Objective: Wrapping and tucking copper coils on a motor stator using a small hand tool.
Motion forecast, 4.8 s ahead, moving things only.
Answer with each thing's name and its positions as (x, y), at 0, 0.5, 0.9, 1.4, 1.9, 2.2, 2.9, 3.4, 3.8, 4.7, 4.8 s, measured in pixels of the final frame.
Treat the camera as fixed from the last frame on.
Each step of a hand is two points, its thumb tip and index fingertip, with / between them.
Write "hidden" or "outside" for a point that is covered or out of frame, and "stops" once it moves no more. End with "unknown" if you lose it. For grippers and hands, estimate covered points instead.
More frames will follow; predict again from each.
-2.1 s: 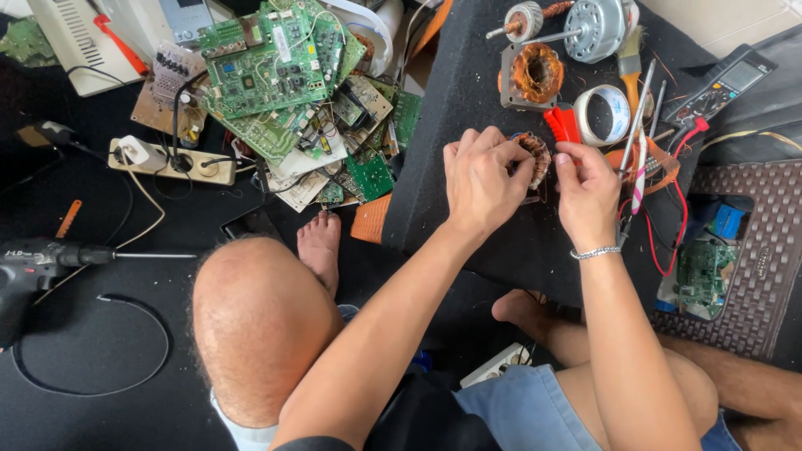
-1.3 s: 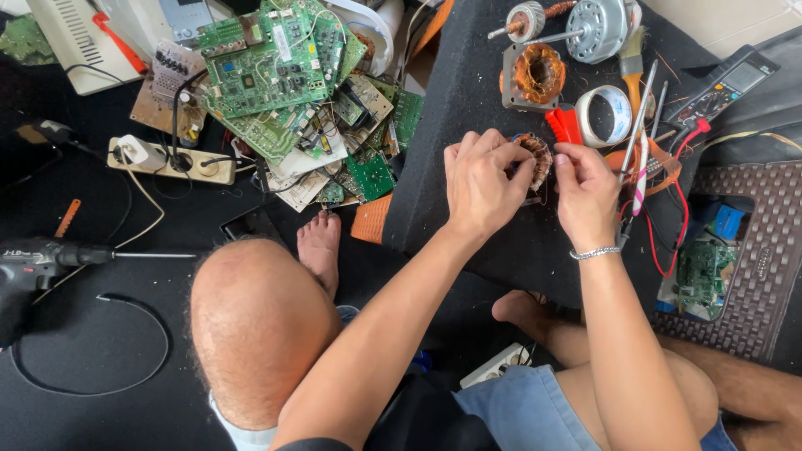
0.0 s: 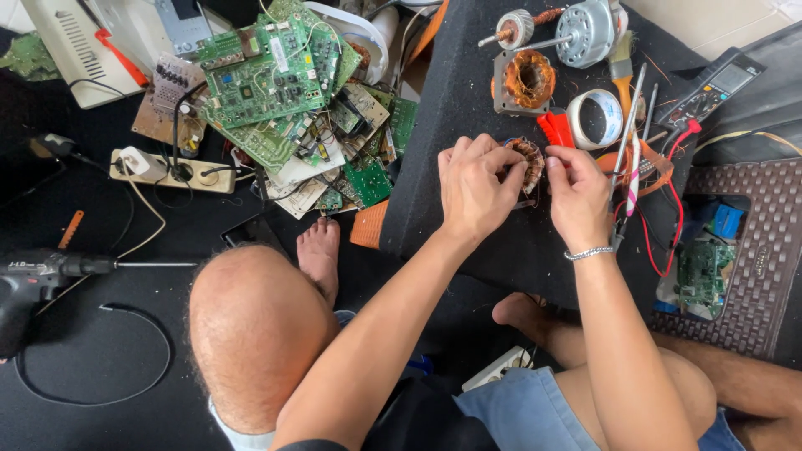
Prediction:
small stator with dark copper coils: (521, 167) (523, 167) (521, 167) (522, 169) (520, 164) (520, 163) (520, 163) (548, 163) (564, 163) (528, 160) (533, 161)
left hand: (520, 165)/(519, 168) (521, 164)/(519, 166) (518, 165)/(515, 167) (523, 164)/(519, 162) (518, 158)/(514, 157) (519, 156)/(514, 157) (520, 157)/(517, 156) (574, 150)/(569, 149) (591, 133)/(601, 133) (542, 174)/(540, 168) (541, 176)/(539, 170)
right hand: (557, 160)/(550, 150) (557, 162)/(551, 151) (554, 161)/(549, 151) (542, 167)/(535, 155) (548, 166)/(541, 155) (546, 167)/(542, 156) (542, 169)/(537, 157) (565, 167)/(559, 151) (556, 185)/(543, 179) (656, 153)/(646, 120) (680, 169)/(653, 151)

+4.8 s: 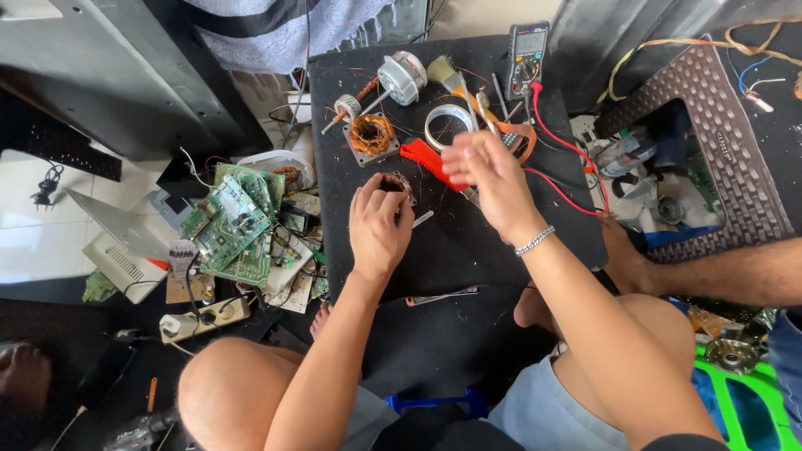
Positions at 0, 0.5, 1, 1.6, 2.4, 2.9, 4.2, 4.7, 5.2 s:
small stator with dark copper coils: (395, 193) (392, 193) (378, 192) (373, 193) (377, 197) (379, 199) (383, 211) (380, 211) (389, 209)
thin flat metal tool: (422, 218) (423, 209) (424, 199) (395, 196) (396, 197) (397, 203) hidden hidden hidden
left hand: (407, 200)/(404, 196) (413, 211)/(379, 169) (394, 200)/(364, 167) (362, 187)/(364, 170) (361, 174)/(375, 173) (362, 177)/(380, 176) (387, 192)/(383, 185) (379, 192)/(380, 191) (385, 186)/(388, 185)
right hand: (470, 150)/(454, 145) (419, 235)/(416, 237) (446, 200)/(444, 198) (410, 200)/(407, 196) (411, 200)/(411, 201) (410, 205)/(412, 206) (403, 216)/(408, 213) (406, 218)/(411, 217) (398, 215)/(399, 230)

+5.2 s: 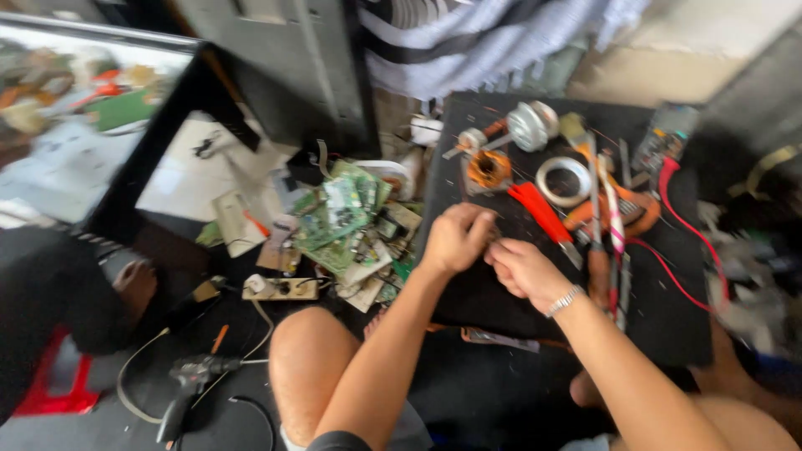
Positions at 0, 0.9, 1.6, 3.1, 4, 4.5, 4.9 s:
small stator with dark copper coils: (490, 238) (497, 230) (507, 236) (507, 236) (497, 230) (488, 239) (484, 236)
left hand: (491, 216)/(492, 216) (485, 210)/(492, 202) (471, 188)/(485, 176) (530, 229)/(533, 208) (479, 201)/(478, 200) (483, 232)/(483, 231) (494, 235)/(491, 231)
right hand: (494, 246)/(491, 261) (510, 246)/(509, 232) (514, 252)/(510, 249) (528, 214)/(519, 217) (504, 238)/(524, 202) (490, 269)/(510, 205) (495, 269)/(508, 212)

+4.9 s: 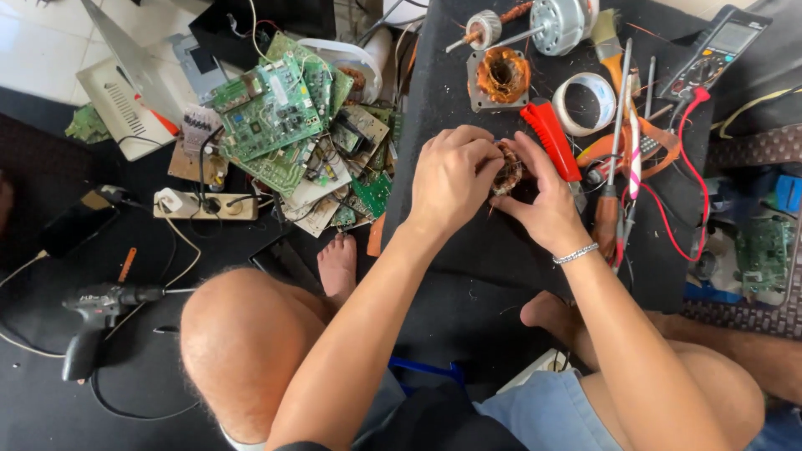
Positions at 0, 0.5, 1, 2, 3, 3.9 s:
left hand: (500, 163)/(495, 159) (500, 164)/(498, 162) (507, 172)/(508, 167) (506, 180)/(505, 175) (503, 180)/(503, 176) (500, 167)/(499, 165)
right hand: (489, 203)/(514, 133) (492, 202)/(514, 133) (498, 205)/(512, 144) (497, 198)/(507, 145) (496, 202)/(506, 145) (527, 172)/(511, 156)

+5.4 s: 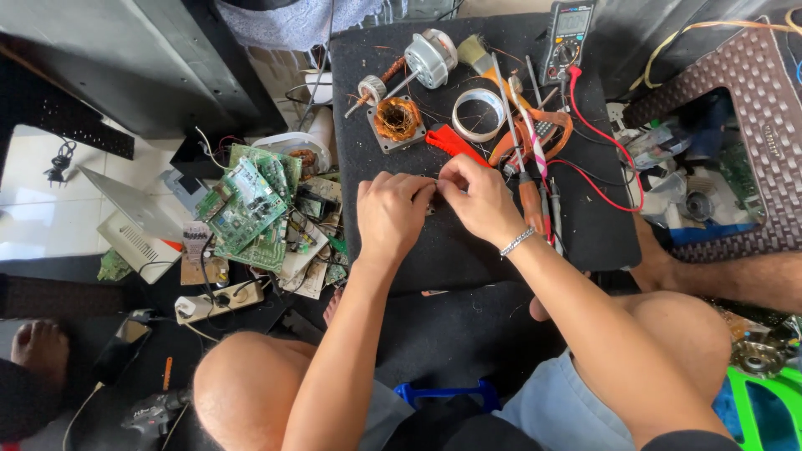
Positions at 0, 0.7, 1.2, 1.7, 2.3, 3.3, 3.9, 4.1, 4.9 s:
small stator with dark copper coils: (427, 200) (415, 196) (420, 199) (418, 198) (416, 194) (416, 194) (411, 200) (412, 196) (420, 194)
left hand: (430, 186)/(429, 185) (436, 213)/(418, 165) (441, 218)/(425, 171) (439, 220)/(426, 173) (441, 174)/(441, 174) (434, 183)/(426, 153) (391, 176)/(388, 177) (391, 177)/(386, 177) (412, 181)/(410, 183)
right hand: (444, 185)/(441, 180) (462, 164)/(447, 161) (420, 154)/(406, 161) (444, 144)/(430, 152) (440, 146)/(431, 144) (438, 154)/(434, 158) (414, 232)/(424, 156) (409, 219)/(430, 148) (420, 216)/(428, 161)

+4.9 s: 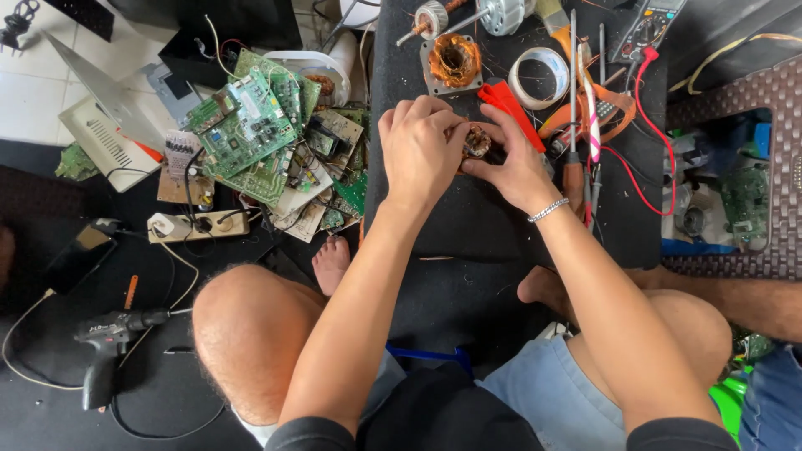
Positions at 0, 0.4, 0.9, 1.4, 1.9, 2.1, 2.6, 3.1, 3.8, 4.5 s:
left hand: (466, 126)/(462, 128) (462, 124)/(460, 125) (460, 129)/(457, 128) (456, 131)/(450, 129) (455, 125)/(455, 125) (464, 122)/(463, 122) (469, 133)/(465, 130) (452, 149)/(449, 155) (451, 147)/(448, 151) (457, 143)/(451, 148)
right hand: (459, 168)/(480, 108) (459, 166)/(480, 107) (460, 170)/(486, 103) (452, 174)/(482, 103) (484, 175)/(473, 119) (486, 131)/(471, 123) (480, 127)/(475, 132) (500, 113)/(495, 120) (493, 116)/(488, 121) (489, 120)/(486, 122)

